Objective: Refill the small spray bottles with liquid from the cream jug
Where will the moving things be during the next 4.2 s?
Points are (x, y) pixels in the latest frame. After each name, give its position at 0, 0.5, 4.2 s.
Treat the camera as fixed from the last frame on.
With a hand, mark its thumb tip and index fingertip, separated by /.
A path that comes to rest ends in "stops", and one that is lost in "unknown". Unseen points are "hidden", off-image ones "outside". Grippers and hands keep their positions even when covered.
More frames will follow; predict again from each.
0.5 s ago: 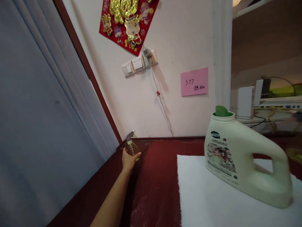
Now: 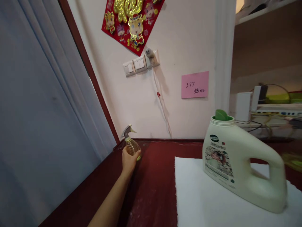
ribbed yellow spray bottle body: (133, 148) (190, 198) (200, 195)
grey and pale green spray head with tube: (127, 132) (217, 179) hidden
left hand: (138, 149)/(130, 145) (199, 216)/(182, 176) (210, 210)/(187, 174)

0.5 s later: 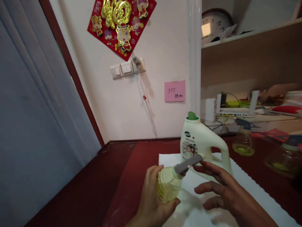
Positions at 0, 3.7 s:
ribbed yellow spray bottle body: (168, 184) (177, 183)
grey and pale green spray head with tube: (187, 165) outside
left hand: (175, 197)/(163, 167) (184, 192)/(168, 167)
right hand: (215, 177)/(201, 163) outside

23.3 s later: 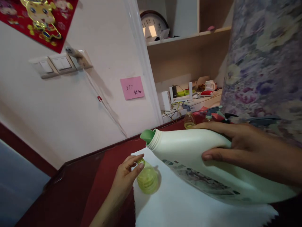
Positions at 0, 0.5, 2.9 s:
grey and pale green spray head with tube: hidden outside (245, 97)
cream jug with green spout: (205, 163) (184, 151) (158, 142)
left hand: (144, 162)/(145, 156) (144, 161)/(144, 154) (118, 153)/(117, 145)
right hand: (201, 153)/(190, 134) (182, 144)/(180, 127) (237, 120)/(222, 116)

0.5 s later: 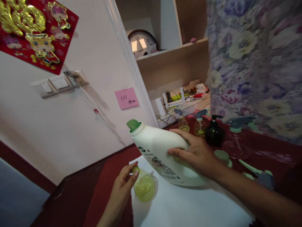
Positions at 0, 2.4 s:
grey and pale green spray head with tube: (263, 178) (201, 110)
cream jug with green spout: (168, 156) (149, 150)
left hand: (138, 169)/(139, 162) (111, 163)/(111, 155)
right hand: (168, 150)/(167, 134) (210, 125)/(198, 122)

